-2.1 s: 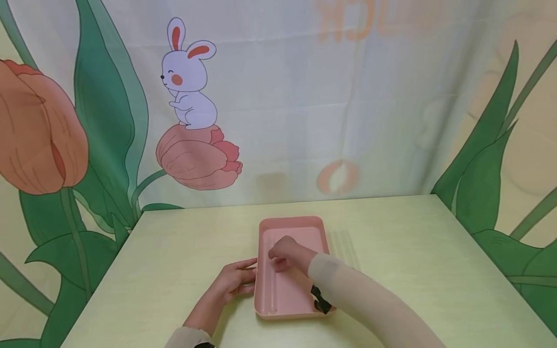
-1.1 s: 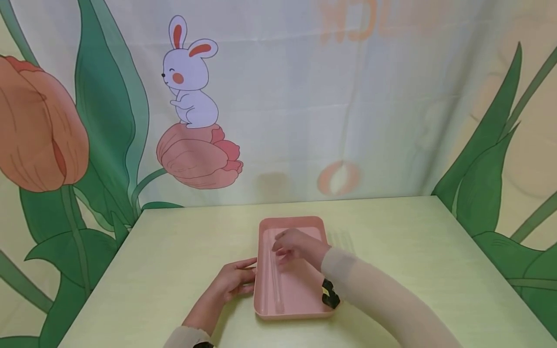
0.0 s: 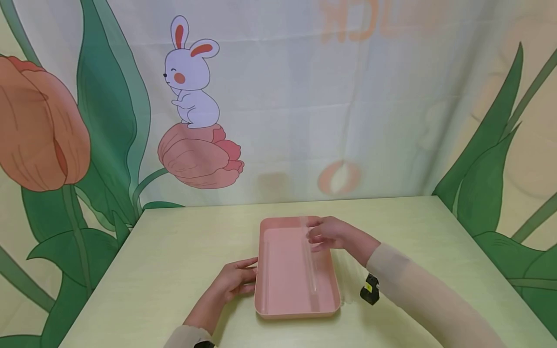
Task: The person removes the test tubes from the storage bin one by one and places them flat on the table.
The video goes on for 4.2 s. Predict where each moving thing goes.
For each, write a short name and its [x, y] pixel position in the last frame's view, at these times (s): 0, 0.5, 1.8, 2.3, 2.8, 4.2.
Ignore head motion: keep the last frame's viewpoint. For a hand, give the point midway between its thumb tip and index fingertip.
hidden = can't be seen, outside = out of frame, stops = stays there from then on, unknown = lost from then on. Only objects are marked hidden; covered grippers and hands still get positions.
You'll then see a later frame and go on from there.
clear glass test tube: [309, 257] [331, 255] [366, 247] [370, 257] [367, 264] [366, 266]
right hand: [297, 224] [316, 222] [344, 219] [345, 226] [344, 233] [343, 236]

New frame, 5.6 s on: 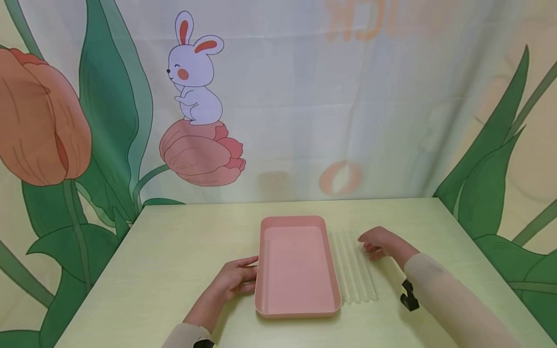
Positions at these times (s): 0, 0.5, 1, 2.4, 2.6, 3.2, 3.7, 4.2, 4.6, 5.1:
right hand: [345, 234] [345, 211] [322, 205] [269, 228] [267, 230] [262, 240] stops

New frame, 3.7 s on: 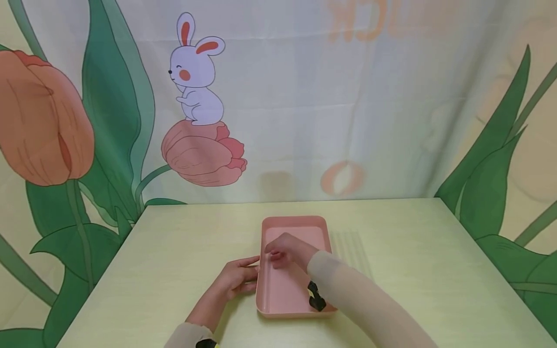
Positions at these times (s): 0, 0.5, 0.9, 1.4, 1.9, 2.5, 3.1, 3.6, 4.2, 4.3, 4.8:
clear glass test tube: [266, 273] [266, 272] [266, 272] [268, 272] [271, 269] [276, 256] [287, 250] [300, 243] [332, 240] [337, 240] [358, 241]
right hand: [262, 243] [262, 243] [262, 243] [261, 243] [264, 239] [268, 225] [278, 215] [289, 210] [315, 207] [320, 207] [339, 209]

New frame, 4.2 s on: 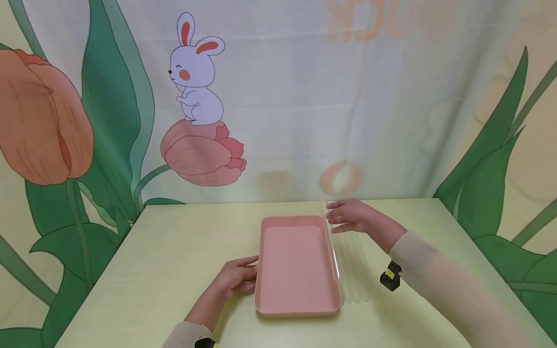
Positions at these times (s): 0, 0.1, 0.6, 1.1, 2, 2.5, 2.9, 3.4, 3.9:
clear glass test tube: [331, 241] [336, 240] [357, 241] [370, 247] [376, 261] stops
right hand: [315, 207] [319, 207] [338, 210] [346, 215] [351, 229] stops

